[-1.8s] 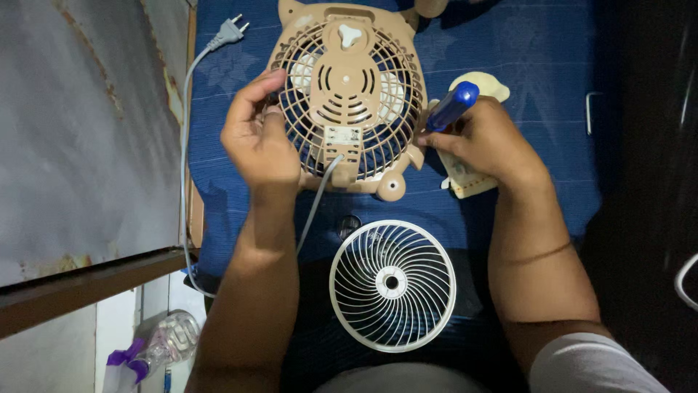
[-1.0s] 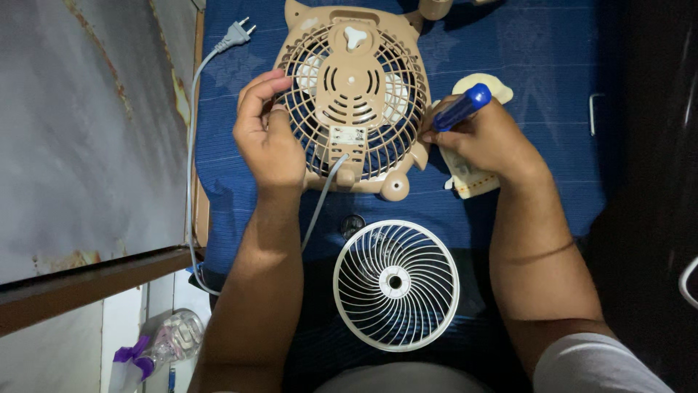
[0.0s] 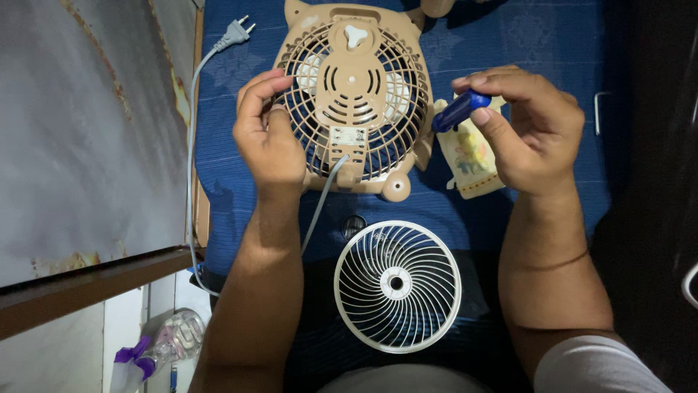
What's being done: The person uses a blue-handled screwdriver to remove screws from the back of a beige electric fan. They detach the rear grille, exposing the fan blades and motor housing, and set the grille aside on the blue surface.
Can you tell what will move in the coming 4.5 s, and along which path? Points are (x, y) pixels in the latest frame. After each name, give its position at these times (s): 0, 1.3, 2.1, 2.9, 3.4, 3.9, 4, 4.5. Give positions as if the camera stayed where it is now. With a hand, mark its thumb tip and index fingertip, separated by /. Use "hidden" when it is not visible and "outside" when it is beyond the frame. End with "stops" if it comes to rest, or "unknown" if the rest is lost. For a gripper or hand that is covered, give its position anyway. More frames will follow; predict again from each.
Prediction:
blue-handled screwdriver: (455, 112) (454, 111) (432, 153) (406, 169) (437, 137) (465, 116) (540, 69) (497, 92)
left hand: (278, 109)/(288, 83) (344, 125)/(313, 74) (319, 126)/(326, 78) (317, 124)/(322, 82) (316, 123)/(323, 80) (337, 120)/(325, 78) (347, 125)/(324, 80) (333, 127)/(330, 77)
right hand: (472, 112)/(480, 93) (443, 114)/(477, 81) (389, 161)/(405, 131) (359, 171)/(375, 151) (389, 139)/(403, 119) (404, 128)/(416, 114) (473, 86)/(483, 83) (458, 114)/(468, 105)

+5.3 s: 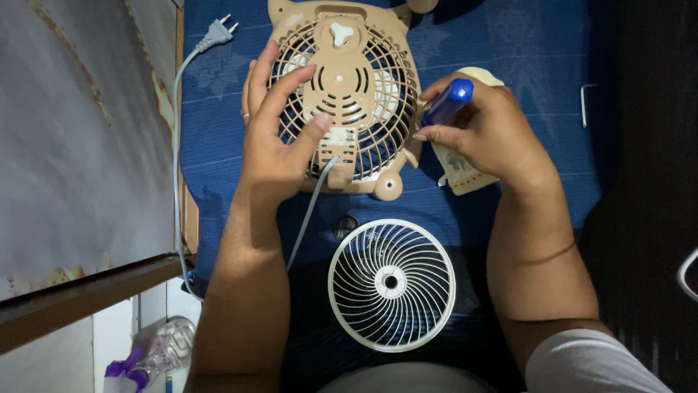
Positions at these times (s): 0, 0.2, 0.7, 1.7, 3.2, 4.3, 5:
blue-handled screwdriver: (444, 108) (447, 107) (445, 108) (447, 108) (506, 96) (454, 137) (479, 109)
beige electric fan with gray cord: (341, 99) (341, 99) (341, 99) (341, 99) (334, 109) (314, 122) (303, 123)
left hand: (325, 122)/(313, 77) (314, 109)/(311, 76) (323, 118)/(313, 76) (320, 128)/(318, 125) (424, 134)/(401, 81) (305, 204)/(265, 191) (203, 92)/(192, 69)
right hand: (417, 136)/(423, 104) (418, 136)/(423, 104) (448, 110)/(481, 77) (434, 121)/(457, 77) (509, 96)/(538, 63) (411, 142)/(425, 92) (463, 76)/(476, 48)

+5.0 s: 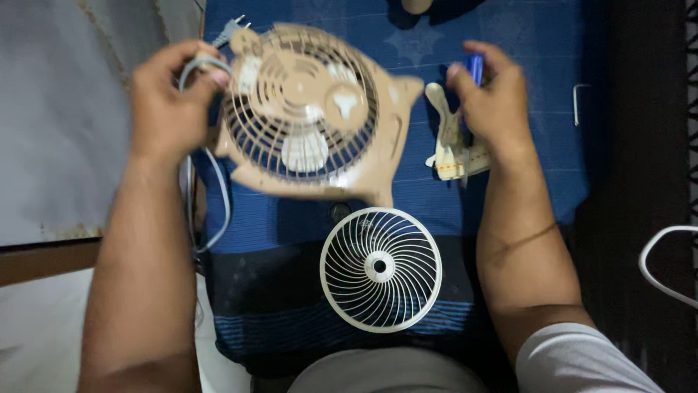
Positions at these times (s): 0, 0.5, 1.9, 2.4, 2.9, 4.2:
blue-handled screwdriver: (470, 100) (453, 82) (384, 108) (365, 116) (375, 119) (375, 121)
beige electric fan with gray cord: (309, 111) (308, 80) (317, 82) stops
left hand: (221, 77)/(212, 56) (246, 62)/(242, 34) (354, 98)/(354, 80) (384, 133)/(385, 83) (393, 142)/(377, 94) (396, 137)/(371, 111)
right hand: (454, 68)/(467, 44) (458, 70)/(471, 33) (369, 126)/(389, 83) (361, 136)/(380, 92) (363, 143)/(376, 102) (374, 150)/(378, 128)

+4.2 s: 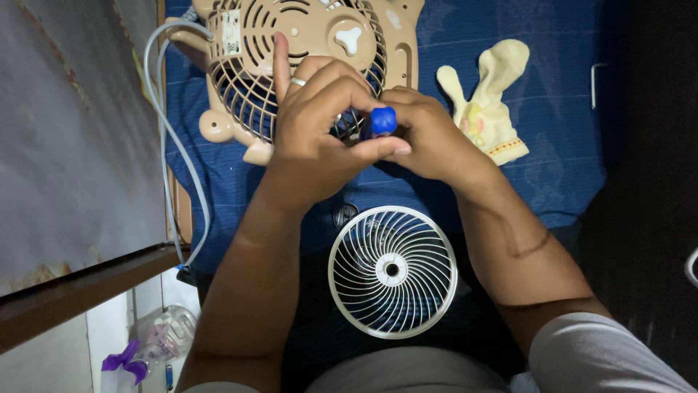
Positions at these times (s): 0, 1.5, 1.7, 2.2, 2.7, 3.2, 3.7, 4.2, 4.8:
blue-handled screwdriver: (377, 123) (470, 98) (469, 97) (476, 98) (475, 98) (443, 126) (440, 121) (440, 120) (448, 116)
left hand: (408, 149)/(377, 117) (394, 123)/(396, 77) (396, 120)/(395, 76) (394, 128)/(396, 80) (393, 128)/(397, 80) (395, 123)/(405, 105) (435, 139)/(443, 94) (439, 143)/(413, 109) (432, 145)/(432, 103)
right hand: (373, 151)/(378, 126) (425, 140)/(422, 124) (422, 139)/(422, 125) (427, 141)/(427, 127) (427, 140)/(426, 127) (414, 150)/(418, 129) (455, 163)/(459, 107) (445, 128)/(483, 89) (446, 135)/(471, 91)

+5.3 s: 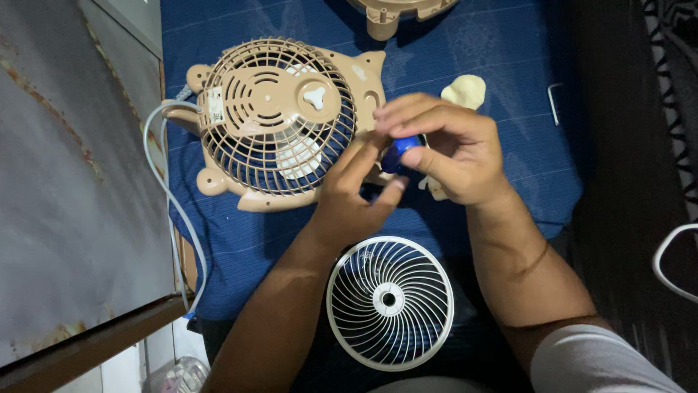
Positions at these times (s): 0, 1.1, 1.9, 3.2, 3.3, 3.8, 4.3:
left hand: (395, 185)/(385, 141) (393, 172)/(385, 134) (400, 206)/(345, 110) (394, 182)/(377, 136) (398, 179)/(390, 147) (392, 172)/(377, 120) (388, 193)/(383, 145)
right hand: (399, 158)/(397, 136) (406, 171)/(398, 132) (494, 131)/(445, 55) (466, 136)/(419, 71) (472, 122)/(423, 65) (436, 205)/(419, 151) (447, 163)/(398, 93)

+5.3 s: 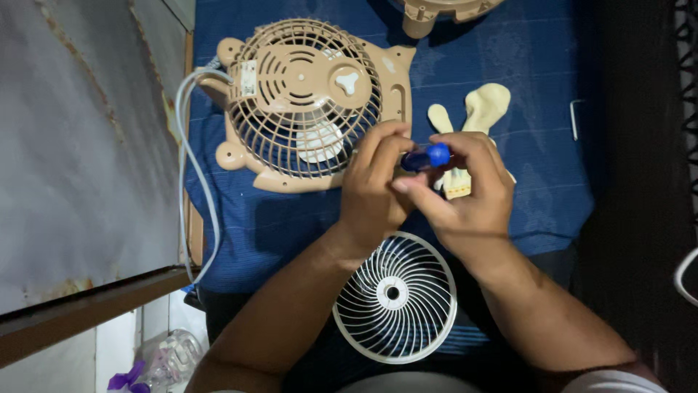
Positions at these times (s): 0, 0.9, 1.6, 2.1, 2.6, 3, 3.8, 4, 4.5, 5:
blue-handled screwdriver: (423, 158) (450, 76) (316, 73) (420, 53) (432, 86) (420, 74) (431, 85) (431, 76) (407, 135) (382, 149)
left hand: (421, 174)/(405, 145) (281, 120)/(275, 100) (258, 107)/(253, 86) (268, 108)/(265, 84) (341, 142)/(347, 124) (331, 138)/(342, 117) (319, 138)/(334, 118) stops
right hand: (408, 172)/(436, 139) (437, 78)/(481, 54) (296, 85)/(335, 50) (403, 62)/(448, 28) (412, 99)/(441, 72) (403, 97)/(445, 57) (427, 88)/(460, 46) (415, 95)/(446, 52) (399, 160)/(427, 101) (378, 169)/(393, 126)

